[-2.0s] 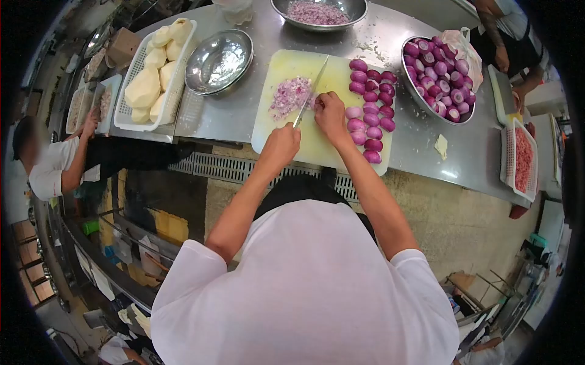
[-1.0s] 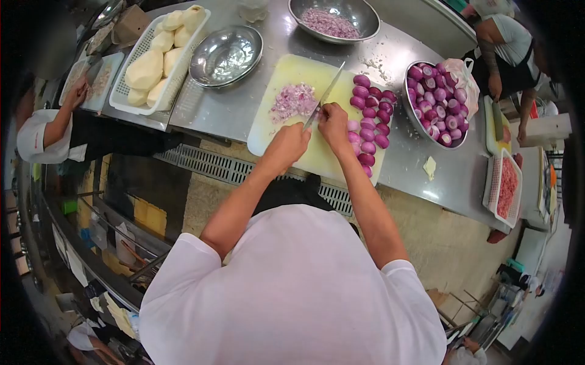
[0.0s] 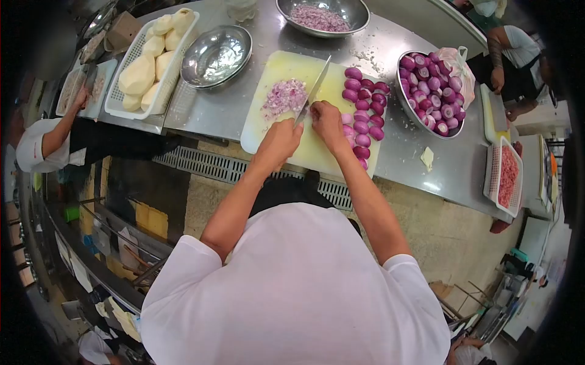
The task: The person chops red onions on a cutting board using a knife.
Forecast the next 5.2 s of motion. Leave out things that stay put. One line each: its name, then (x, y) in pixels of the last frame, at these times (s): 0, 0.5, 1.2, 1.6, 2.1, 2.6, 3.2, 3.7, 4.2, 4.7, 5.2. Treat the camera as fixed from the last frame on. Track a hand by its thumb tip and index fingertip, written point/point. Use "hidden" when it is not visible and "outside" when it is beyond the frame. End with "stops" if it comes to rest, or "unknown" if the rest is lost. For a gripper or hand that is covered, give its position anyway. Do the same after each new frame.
kitchen knife with wooden handle: (313, 91) (318, 92) (316, 89) (288, 97) (295, 101) (298, 103) (303, 101) (306, 102) (310, 97) (316, 103) (315, 103)
peeled red onion half: (346, 119) (346, 119) (346, 119) (335, 116) (302, 110) (305, 111) (306, 112) (309, 113) stops
left hand: (302, 125)/(293, 137) (307, 124)/(297, 136) (306, 123)/(299, 133) (277, 130)/(272, 142) (288, 137)/(281, 148) (291, 137)/(286, 150) (299, 133)/(292, 145) (302, 136)/(296, 148) (295, 133)/(286, 139) stops
right hand: (317, 113)/(314, 110) (319, 115)/(316, 111) (358, 108)/(355, 104) (341, 115)/(338, 108) (309, 109)/(307, 107) (310, 112)/(307, 108) (313, 114)/(309, 109) (315, 112)/(312, 108) (317, 114)/(314, 109) stops

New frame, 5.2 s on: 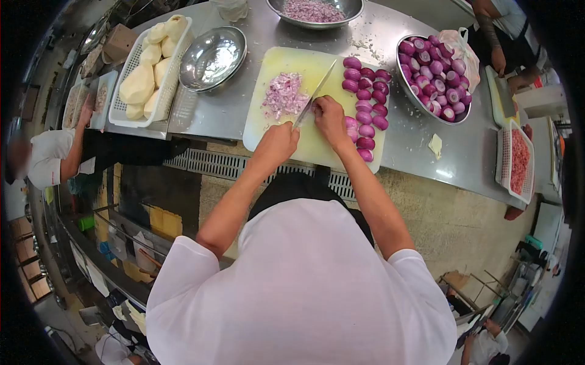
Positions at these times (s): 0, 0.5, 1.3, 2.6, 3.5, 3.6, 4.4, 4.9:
kitchen knife with wooden handle: (313, 97) (310, 94) (315, 88) (316, 84) (303, 90) (298, 88) (286, 100) (289, 99)
peeled red onion half: (352, 134) (352, 134) (352, 134) (352, 134) (352, 134) (352, 134) (318, 140) (305, 128)
left hand: (298, 129)/(289, 134) (297, 130)/(290, 137) (307, 123)/(300, 135) (309, 117)/(303, 128) (292, 122)/(290, 131) (290, 119)/(287, 130) (271, 133)/(265, 135) (272, 135)/(268, 138)
right hand: (320, 109)/(316, 105) (319, 109)/(314, 105) (321, 110)/(318, 106) (323, 113)/(318, 108) (367, 136)/(367, 130) (360, 143)/(359, 135) (327, 144)/(323, 136) (306, 136)/(306, 124)

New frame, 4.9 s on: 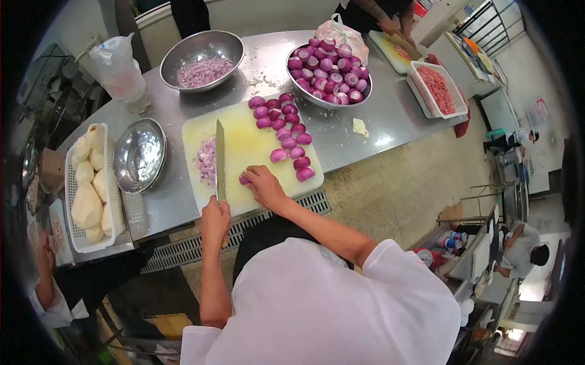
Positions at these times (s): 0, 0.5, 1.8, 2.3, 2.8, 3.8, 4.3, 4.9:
kitchen knife with wooden handle: (220, 162) (223, 161) (228, 158) (221, 158) (220, 154) (224, 149) (227, 148) (230, 144)
peeled red onion half: (246, 179) (247, 180) (255, 174) (252, 175) (231, 169) (231, 169) (234, 167) (238, 167)
left hand: (223, 200)/(220, 204) (225, 200)/(221, 204) (232, 196)/(225, 201) (226, 197)/(225, 203) (224, 192)/(223, 193) (230, 182)/(227, 185) (232, 180)/(230, 187) (235, 176)/(233, 185)
right hand: (250, 185)/(245, 175) (248, 185)/(250, 173) (259, 177)/(270, 180) (259, 182)/(253, 171) (240, 164)/(232, 163) (239, 165)/(231, 163) (240, 165)/(235, 163) (242, 165)/(237, 163)

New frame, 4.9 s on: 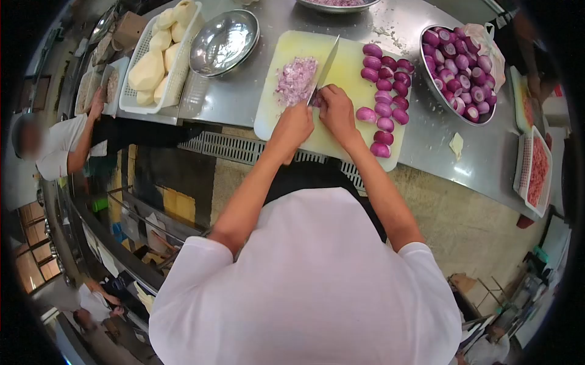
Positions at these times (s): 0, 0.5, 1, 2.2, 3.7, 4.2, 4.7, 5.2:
kitchen knife with wooden handle: (323, 73) (323, 76) (311, 70) (322, 71) (323, 73) (329, 69) (308, 84) (305, 76)
peeled red onion half: (367, 115) (367, 115) (367, 115) (367, 115) (367, 115) (367, 115) (359, 111) (318, 99)
left hand: (310, 108)/(303, 115) (309, 109)/(303, 116) (298, 105)/(294, 109) (309, 105)/(305, 109) (313, 104)/(307, 114) (320, 103)/(313, 114) (297, 115)/(294, 127) (295, 115)/(292, 125)
right hand: (324, 102)/(320, 97) (326, 101)/(322, 97) (321, 102)/(317, 97) (325, 99)/(321, 95) (326, 107)/(324, 104) (330, 109)/(329, 106) (365, 117)/(360, 107) (324, 99)/(318, 93)

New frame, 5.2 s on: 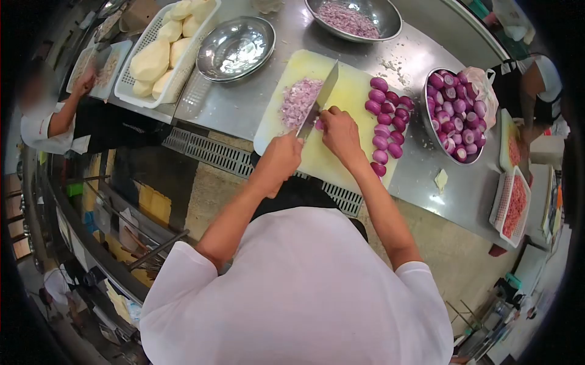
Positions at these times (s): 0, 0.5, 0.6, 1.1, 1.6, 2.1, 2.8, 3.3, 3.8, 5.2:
kitchen knife with wooden handle: (318, 102) (320, 104) (322, 107) (325, 107) (332, 106) (331, 106) (339, 118) (340, 120) (340, 117) (342, 103)
peeled red onion half: (321, 123) (322, 124) (322, 124) (324, 125) (328, 125) stops
left hand: (302, 139)/(296, 148) (307, 140)/(301, 150) (309, 137)/(303, 147) (311, 141)/(306, 150) (320, 138)/(312, 148) (310, 138)/(302, 140) (310, 150)/(305, 148) (311, 151)/(306, 149) (313, 149)/(308, 148) (322, 133)/(315, 137)
right hand: (329, 126)/(324, 119) (330, 125)/(325, 119) (331, 126)/(325, 120) (332, 127)/(328, 121) (335, 128)/(331, 124) (335, 132)/(333, 126) (335, 132)/(334, 128) (335, 132)/(335, 128) (335, 133)/(335, 131) (337, 128)/(335, 126)

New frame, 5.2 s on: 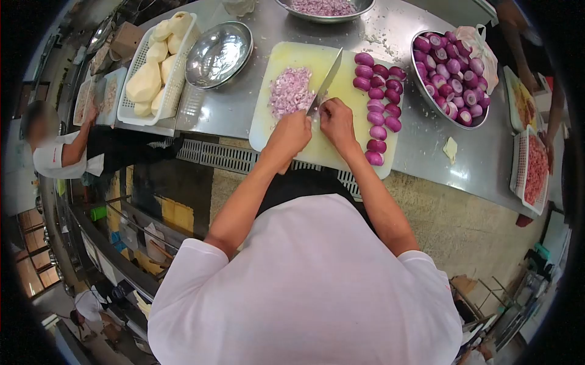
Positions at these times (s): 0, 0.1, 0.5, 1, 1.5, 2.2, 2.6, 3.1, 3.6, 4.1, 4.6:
kitchen knife with wooden handle: (324, 85) (325, 86) (313, 82) (321, 84) (325, 84) (317, 97) (302, 110) (312, 92) (314, 92) (318, 88) (326, 88)
peeled red onion half: (361, 83) (361, 83) (361, 83) (361, 83) (361, 83) (361, 82) (350, 89) (318, 110) (320, 111) stops
left hand: (310, 118)/(304, 124) (309, 118)/(304, 125) (301, 114)/(294, 120) (311, 118)/(305, 127) (317, 117)/(311, 127) (304, 131)/(300, 142) (285, 140)/(283, 147) (301, 126)/(296, 133) (305, 127)/(300, 137) (308, 123)/(303, 131) (314, 122)/(308, 130)
right hand: (326, 111)/(324, 109) (325, 111)/(323, 108) (326, 112)/(323, 111) (324, 114)/(322, 113) (327, 115)/(323, 108) (367, 89)/(362, 82) (355, 90)/(351, 85) (323, 108)/(321, 105) (326, 108)/(323, 105) (328, 109)/(325, 105) (328, 110)/(328, 108)

